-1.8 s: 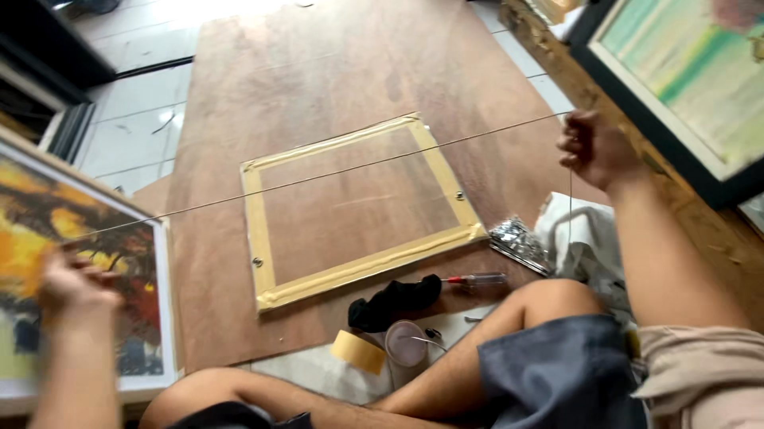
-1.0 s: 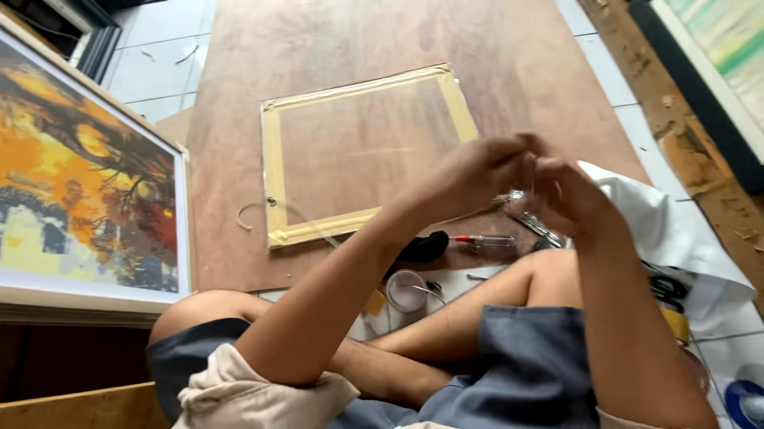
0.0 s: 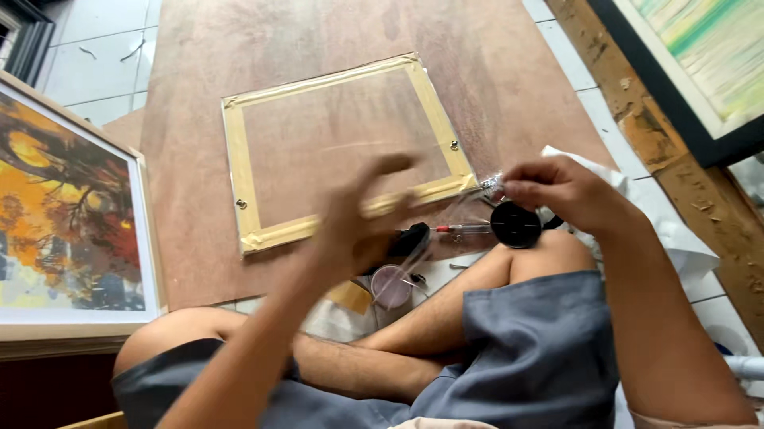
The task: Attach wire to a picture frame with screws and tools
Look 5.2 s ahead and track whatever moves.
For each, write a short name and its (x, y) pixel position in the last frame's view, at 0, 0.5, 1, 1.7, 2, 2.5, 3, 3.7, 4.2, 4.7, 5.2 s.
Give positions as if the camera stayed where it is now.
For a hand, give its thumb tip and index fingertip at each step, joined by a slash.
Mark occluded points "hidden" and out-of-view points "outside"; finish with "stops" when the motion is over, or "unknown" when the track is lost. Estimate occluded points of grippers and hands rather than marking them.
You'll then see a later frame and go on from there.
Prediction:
white hanging cord: (442, 223) (410, 177) (451, 172) (260, 260) (259, 262) (263, 260) (256, 256) (258, 257) (268, 255) (275, 259) (245, 262)
black spool of white cord: (518, 223) (507, 229) (519, 217) (456, 220) stops
black cloth: (403, 243) (403, 243) (403, 243) (403, 243) (366, 242) (428, 174) (352, 212) stops
black-handled scissors: (628, 260) (628, 260) (628, 260) (628, 260) (628, 260) (628, 260) (628, 260) (628, 260) (621, 258) (614, 255) (538, 169)
left hand: (408, 192)/(406, 163) (367, 151)/(349, 180) (390, 187)/(382, 206) (359, 232)/(353, 229) (382, 267)/(366, 278) (354, 288)/(349, 297) (372, 238)/(373, 235) (376, 232)/(378, 229) (377, 232)/(379, 238) (401, 226)/(412, 230) (358, 213)/(356, 227)
right hand: (503, 190)/(496, 202) (476, 187)/(476, 199) (529, 155)/(524, 160) (398, 248)/(400, 253) (394, 246)/(387, 232) (443, 185)/(436, 172) (438, 184)/(440, 184) (485, 220)/(486, 218) (595, 202)/(594, 224) (627, 268)/(635, 259) (546, 216)/(542, 206)

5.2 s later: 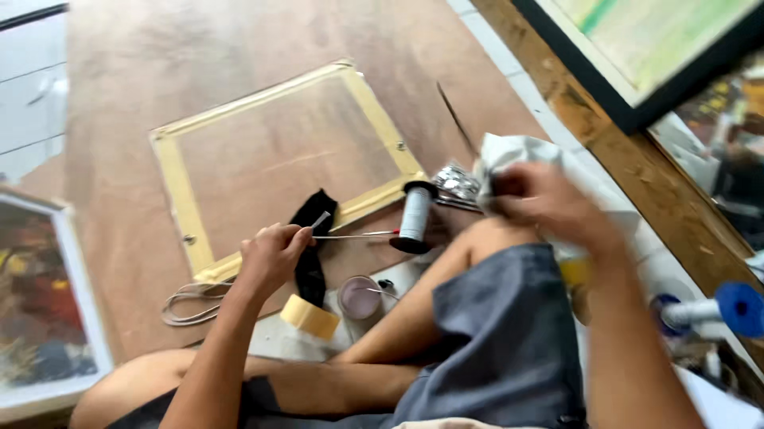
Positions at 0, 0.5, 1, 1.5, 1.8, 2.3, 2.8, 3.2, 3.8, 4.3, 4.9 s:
white hanging cord: (201, 303) (189, 302) (190, 301) (186, 307) (178, 306) (189, 302) (207, 296) (236, 287) (252, 284) (205, 294) (239, 288)
black-handled scissors: (480, 161) (336, 296) (335, 252) (328, 213) (374, 268) (369, 270) stops
picture frame with yellow-taped backing: (286, 173) (286, 173) (286, 173) (286, 173) (286, 173) (286, 173) (286, 173) (297, 156) (323, 149) stops
left hand: (314, 230)/(315, 244) (299, 230)/(298, 233) (295, 228)/(296, 228) (244, 212)/(243, 214) (243, 214)/(245, 214) (254, 219)/(271, 221) (309, 222)/(316, 219) (221, 223)/(212, 229) (238, 241)/(223, 241) (300, 212)/(300, 208) (223, 232)/(222, 227)
right hand: (494, 205)/(490, 195) (338, 285)/(329, 329) (333, 245)/(337, 279) (337, 230)/(349, 220) (387, 266)/(382, 253) (386, 282)/(378, 276) (291, 208)/(288, 211) (321, 205)/(316, 203) (327, 209)/(327, 205) (304, 220)/(309, 216) (276, 223)/(282, 221)

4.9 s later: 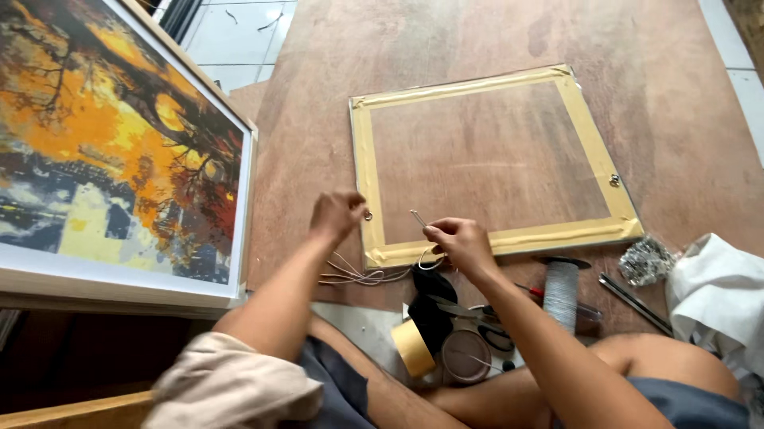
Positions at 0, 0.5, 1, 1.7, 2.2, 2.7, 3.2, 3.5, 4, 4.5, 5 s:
white hanging cord: (364, 274) (364, 274) (355, 277) (355, 278) (357, 277) (357, 279) (357, 280) (356, 280) (355, 282) (350, 262) (353, 212)
left hand: (367, 211)/(367, 205) (372, 222)/(369, 217) (353, 220)/(363, 206) (353, 222)/(365, 212) (359, 220)/(364, 212) (357, 218)/(365, 211) (358, 221)/(363, 211) (356, 222)/(365, 213) (353, 221)/(364, 213) (353, 173)/(355, 173) (350, 170)/(362, 143)
right hand: (424, 231)/(428, 228) (383, 227)/(387, 225) (371, 223)/(374, 224) (371, 226)/(375, 224) (379, 221)/(383, 220) (375, 225)/(379, 225) (371, 226)/(375, 225) (369, 225)/(376, 225) (368, 224)/(369, 221) (376, 196)/(379, 206) (399, 160)/(388, 146)

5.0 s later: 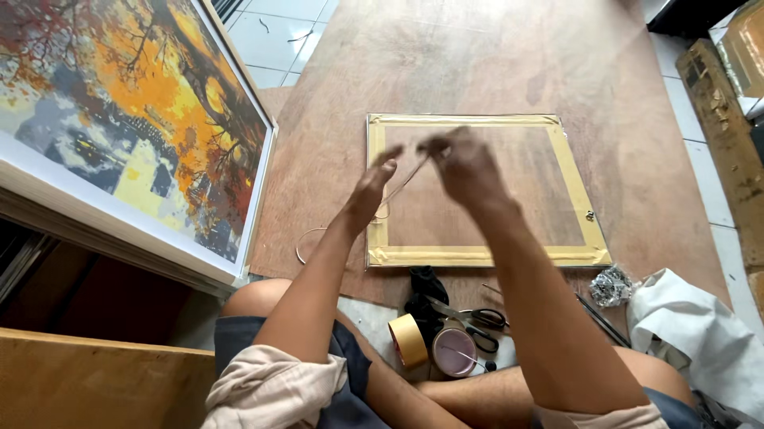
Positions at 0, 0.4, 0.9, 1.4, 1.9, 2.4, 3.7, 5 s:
white hanging cord: (388, 203) (527, 124) (591, 219) (429, 214) (443, 205) (441, 207) (460, 208) (464, 206)
left hand: (395, 164)/(403, 145) (378, 164)/(379, 185) (386, 151)/(378, 172) (543, 220)/(546, 217) (564, 219)/(564, 218) (564, 218)/(579, 205) (562, 216)/(567, 213) (559, 213)/(568, 203)
right hand: (436, 163)/(427, 150) outside (635, 201)/(637, 202) (579, 231)/(578, 236) (575, 231)/(571, 239) (573, 221)/(568, 230) (575, 227)/(572, 234) (573, 224)/(570, 225)

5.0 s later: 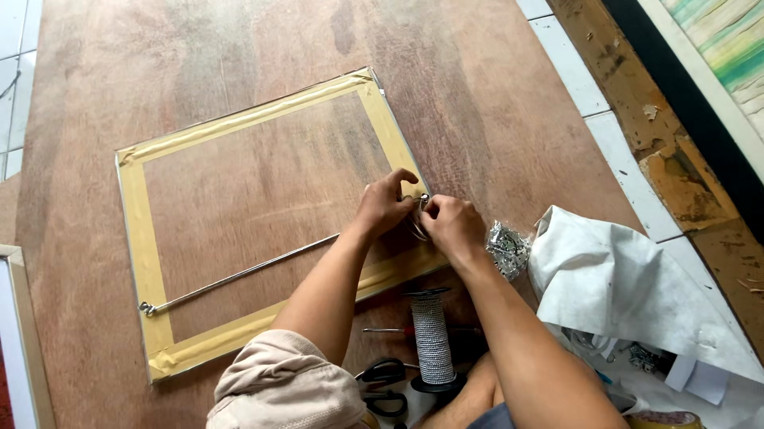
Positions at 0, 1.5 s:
left hand: (410, 200)/(415, 182) (421, 180)/(419, 150)
right hand: (425, 216)/(423, 216) (452, 154)/(449, 158)

